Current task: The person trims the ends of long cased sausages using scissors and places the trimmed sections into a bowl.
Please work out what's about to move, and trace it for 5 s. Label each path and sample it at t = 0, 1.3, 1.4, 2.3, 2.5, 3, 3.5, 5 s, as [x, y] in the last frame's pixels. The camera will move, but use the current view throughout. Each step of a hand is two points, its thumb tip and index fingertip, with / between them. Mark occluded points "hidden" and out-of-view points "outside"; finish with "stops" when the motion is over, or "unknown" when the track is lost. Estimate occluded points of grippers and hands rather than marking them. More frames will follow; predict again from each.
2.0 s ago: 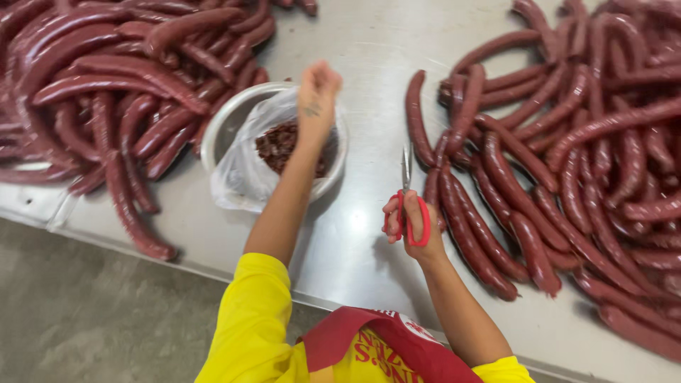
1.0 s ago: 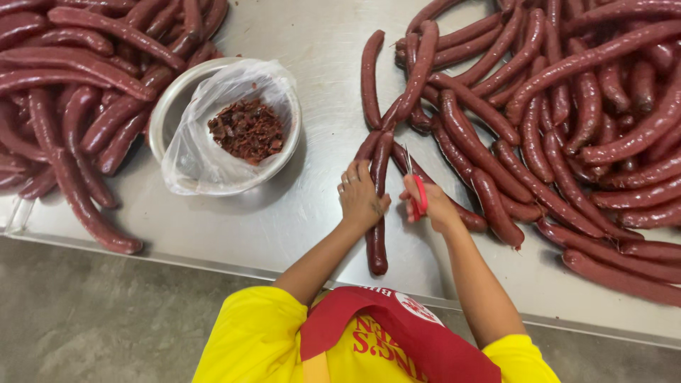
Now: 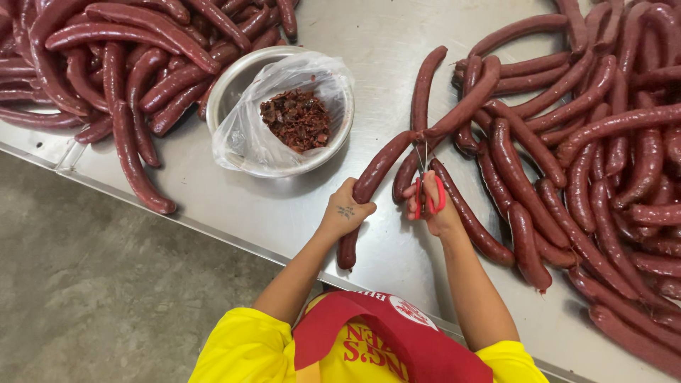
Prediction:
red-handled scissors: [427, 178] [344, 165] [340, 166] [326, 155] [317, 157] [310, 168] [362, 170] [517, 253]
long dark red sausage: [361, 194] [132, 147] [123, 150] [131, 148] [129, 149] [147, 159] [147, 48] hidden
long dark red sausage: [467, 220] [467, 220] [467, 220] [467, 220] [467, 220] [467, 220] [467, 220] [489, 183]
left hand: [373, 205]/[363, 190] [217, 109]/[202, 114] [203, 111]/[187, 118] [207, 120]/[188, 127] [207, 121]/[187, 127] [208, 134]/[192, 138] [168, 32]/[160, 38] [472, 191]/[479, 170]
right hand: [433, 172]/[409, 196] [338, 176]/[345, 182] [336, 176]/[340, 183] [317, 166]/[321, 167] [307, 172]/[318, 170] [295, 176]/[312, 190] [357, 173]/[353, 189] [504, 261]/[486, 249]

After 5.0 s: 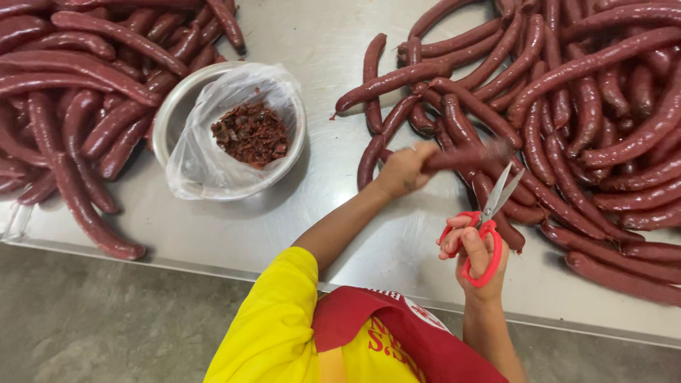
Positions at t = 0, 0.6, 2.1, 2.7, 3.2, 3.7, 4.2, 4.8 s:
red-handled scissors: [483, 222] [342, 232] [279, 183] [286, 186] [287, 180] [281, 168] [284, 153] [421, 147]
long dark red sausage: [447, 160] [262, 199] [237, 228] [236, 235] [226, 226] hidden hidden hidden
long dark red sausage: [371, 83] [371, 83] [371, 83] [371, 83] [371, 83] [371, 83] [371, 83] [357, 160]
left hand: [435, 169]/[437, 149] [301, 206]/[291, 198] [250, 218]/[256, 209] [253, 230]/[260, 218] [237, 215]/[245, 205] unknown
right hand: [472, 232]/[455, 224] [350, 218]/[334, 249] [270, 201]/[288, 195] [271, 209]/[293, 194] [273, 197]/[296, 202] [279, 183]/[282, 188] [283, 150]/[277, 170] [421, 153]/[403, 162]

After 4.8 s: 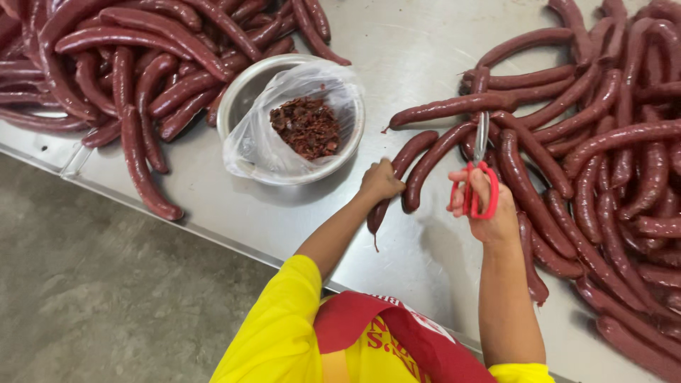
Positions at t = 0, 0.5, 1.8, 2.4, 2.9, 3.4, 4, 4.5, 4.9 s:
red-handled scissors: [477, 168] [413, 193] [325, 165] [329, 159] [327, 166] [323, 176] [337, 168] [429, 163] [466, 186]
long dark red sausage: [396, 172] [304, 118] [141, 172] [163, 158] [266, 201] [268, 220] [158, 60] hidden hidden
long dark red sausage: [432, 159] [432, 159] [432, 159] [432, 159] [432, 159] [432, 159] [432, 159] [432, 159] [414, 157]
left hand: [400, 186]/[388, 171] [335, 147]/[311, 128] [203, 140]/[183, 136] [223, 141]/[208, 133] [296, 209]/[288, 189] [290, 234]/[301, 215] [144, 44]/[135, 36] [394, 150]/[392, 140] [415, 173]/[409, 158]
right hand: [476, 174]/[454, 180] [423, 195]/[398, 210] [325, 167]/[322, 185] [325, 154]/[329, 181] [319, 168]/[319, 184] [310, 196]/[329, 187] [328, 177]/[334, 188] [432, 171]/[407, 175] [475, 191]/[440, 193]

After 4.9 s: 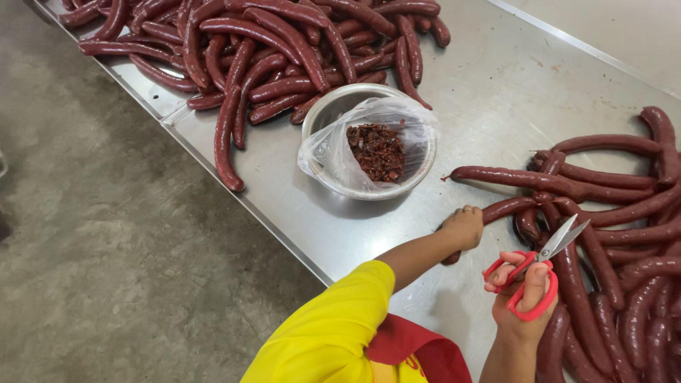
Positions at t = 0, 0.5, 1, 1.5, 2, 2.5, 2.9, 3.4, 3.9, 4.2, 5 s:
red-handled scissors: [537, 261] [480, 276] [439, 247] [435, 235] [409, 222] [399, 205] [397, 205] [398, 204] [397, 199] [400, 199] [402, 191]
long dark red sausage: [484, 216] [414, 236] [403, 226] [393, 225] [341, 141] [333, 137] [330, 138] [336, 130] [346, 113] [349, 112] [369, 36]
left hand: [474, 231]/[473, 216] [391, 255]/[392, 232] [389, 245]/[388, 224] [386, 246]/[379, 226] [346, 136]/[328, 131] [340, 139]/[327, 134] [336, 140]/[323, 142] [342, 129]/[326, 130] [357, 129]/[339, 121] [359, 129]/[341, 118] [349, 26]/[348, 24]
right hand: [547, 269]/[506, 258] [487, 276]/[460, 281] [465, 247]/[417, 258] [446, 228]/[422, 249] [400, 226]/[399, 231] [382, 216]/[401, 212] [384, 213]/[398, 212] [385, 213]/[393, 216] [380, 206]/[397, 218] [387, 201]/[397, 222] [402, 196]/[388, 206]

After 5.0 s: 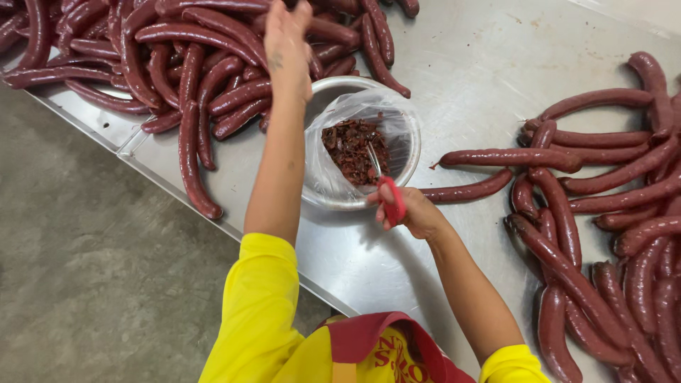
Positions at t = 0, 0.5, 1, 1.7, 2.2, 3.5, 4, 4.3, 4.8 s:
red-handled scissors: [383, 183] [493, 224] [520, 253] [382, 192] [384, 188] [382, 190] [384, 178] [426, 188] [598, 348]
long dark red sausage: [468, 193] [468, 193] [487, 178] [298, 169] [278, 159] [328, 216] hidden hidden hidden
left hand: [289, 9]/[288, 6] [460, 142]/[464, 135] [468, 193]/[474, 169] [310, 151]/[295, 146] [283, 140]/[268, 138] [335, 196]/[344, 192] outside [355, 102]/[350, 91] [547, 273]/[581, 269]
right hand: [384, 189]/[371, 201] [513, 227]/[471, 235] [526, 262]/[492, 260] [377, 198]/[372, 212] [376, 185]/[379, 212] [367, 200]/[381, 210] [390, 185]/[382, 192] [435, 188]/[413, 203] [591, 355]/[571, 340]

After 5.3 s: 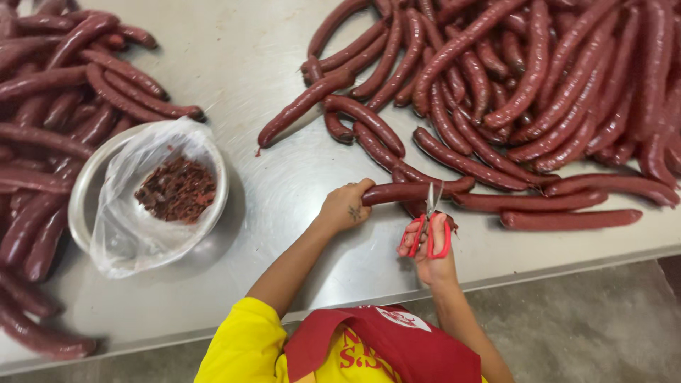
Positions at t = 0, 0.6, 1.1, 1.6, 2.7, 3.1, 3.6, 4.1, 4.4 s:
red-handled scissors: [430, 218] [345, 201] [289, 205] [215, 234] [201, 225] [197, 230] [199, 231] [210, 216] [197, 215]
long dark red sausage: [392, 193] [279, 219] [170, 237] [57, 285] [71, 259] [68, 260] [85, 250] [75, 256] [86, 257]
left hand: [365, 207]/[371, 186] [283, 243]/[284, 220] [199, 252]/[186, 224] [83, 273]/[59, 260] [70, 237]/[74, 246] [76, 234]/[74, 247] [87, 233]/[80, 236] [76, 238]/[80, 239] [106, 236]/[98, 245]
right hand: [447, 217]/[413, 230] [365, 191]/[330, 219] [288, 201]/[289, 227] [211, 252]/[220, 245] [191, 252]/[216, 226] [190, 244]/[203, 239] [203, 263]/[219, 227] [206, 235]/[223, 216] [196, 250]/[204, 207]

